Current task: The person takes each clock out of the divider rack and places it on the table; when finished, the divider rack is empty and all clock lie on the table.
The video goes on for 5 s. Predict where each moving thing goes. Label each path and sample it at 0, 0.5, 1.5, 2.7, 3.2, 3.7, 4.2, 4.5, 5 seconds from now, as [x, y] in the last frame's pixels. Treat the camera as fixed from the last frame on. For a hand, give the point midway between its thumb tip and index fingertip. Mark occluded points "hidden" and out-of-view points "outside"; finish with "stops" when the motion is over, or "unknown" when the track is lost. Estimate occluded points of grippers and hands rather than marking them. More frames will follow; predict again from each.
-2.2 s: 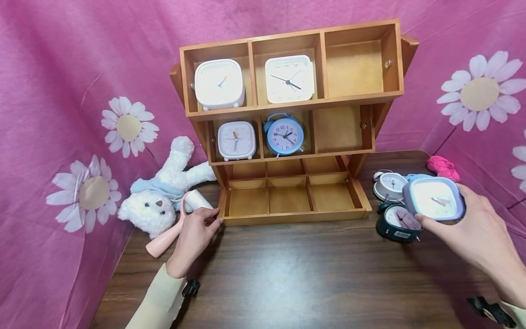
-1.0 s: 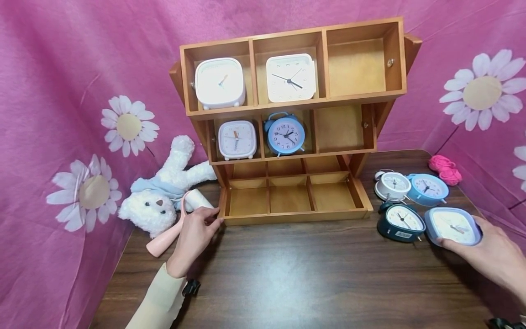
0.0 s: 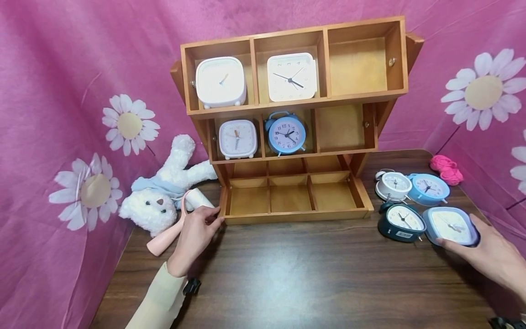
right hand: [468, 226] [470, 225] [449, 203] [362, 176] [334, 161] [316, 148] [308, 143] [305, 140] [300, 138]

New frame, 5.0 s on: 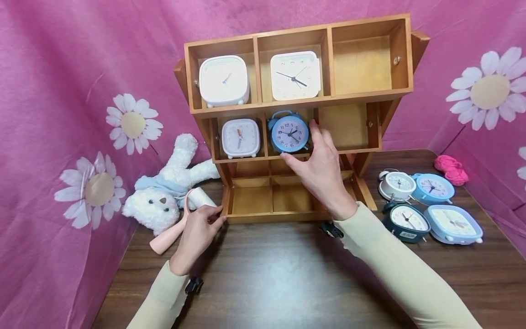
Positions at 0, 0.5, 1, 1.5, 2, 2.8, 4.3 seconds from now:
blue round twin-bell alarm clock: [290, 133] [289, 133] [289, 133] [289, 134] [292, 132] [294, 140] [345, 214]
right hand: [303, 137] [298, 135] [296, 134] [295, 135] [297, 134] [300, 142] [353, 218]

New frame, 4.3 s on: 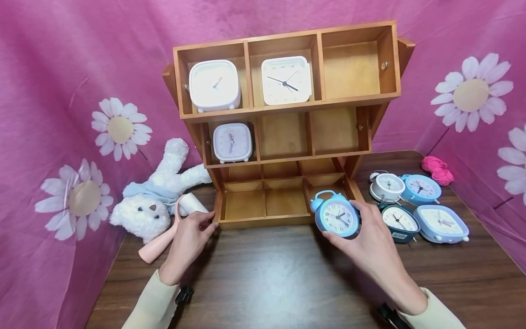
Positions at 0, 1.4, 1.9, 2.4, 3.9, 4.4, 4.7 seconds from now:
blue round twin-bell alarm clock: [338, 217] [348, 244] stops
right hand: [345, 220] [357, 247] [357, 247] [357, 246] [271, 188] [250, 165] [245, 158]

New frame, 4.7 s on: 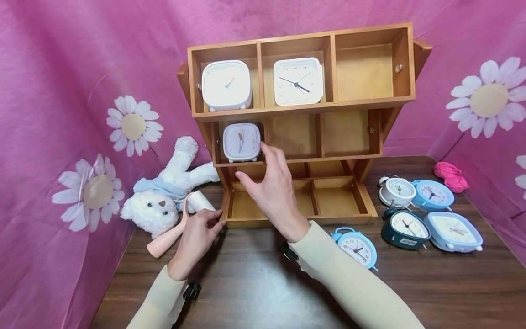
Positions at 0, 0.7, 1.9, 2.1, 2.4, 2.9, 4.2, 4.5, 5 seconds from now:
small white clock with colored hands: [242, 142] [240, 142] [235, 140] [236, 138] [238, 144] [247, 155] [286, 211] [291, 219] [304, 234]
right hand: [254, 158] [245, 147] [239, 138] [240, 136] [243, 142] [254, 154] [293, 213] [299, 219] [313, 236]

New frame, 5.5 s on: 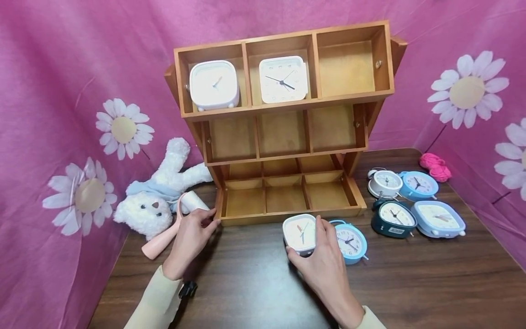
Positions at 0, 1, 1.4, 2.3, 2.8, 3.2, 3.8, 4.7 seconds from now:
right hand: [311, 235] [308, 237] [310, 223] [313, 168] [308, 126] [299, 98] [292, 75] [283, 67]

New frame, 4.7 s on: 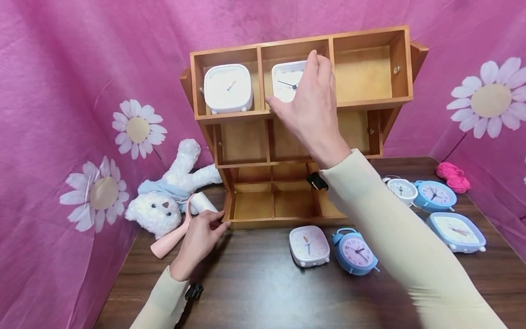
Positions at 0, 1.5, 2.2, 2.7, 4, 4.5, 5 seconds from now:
white square clock with black hands: [293, 84] [317, 80] [365, 129] [419, 174] [418, 269] [413, 274] [413, 274]
right hand: [297, 71] [322, 68] [375, 115] [432, 166] [430, 265] [424, 267] [424, 266]

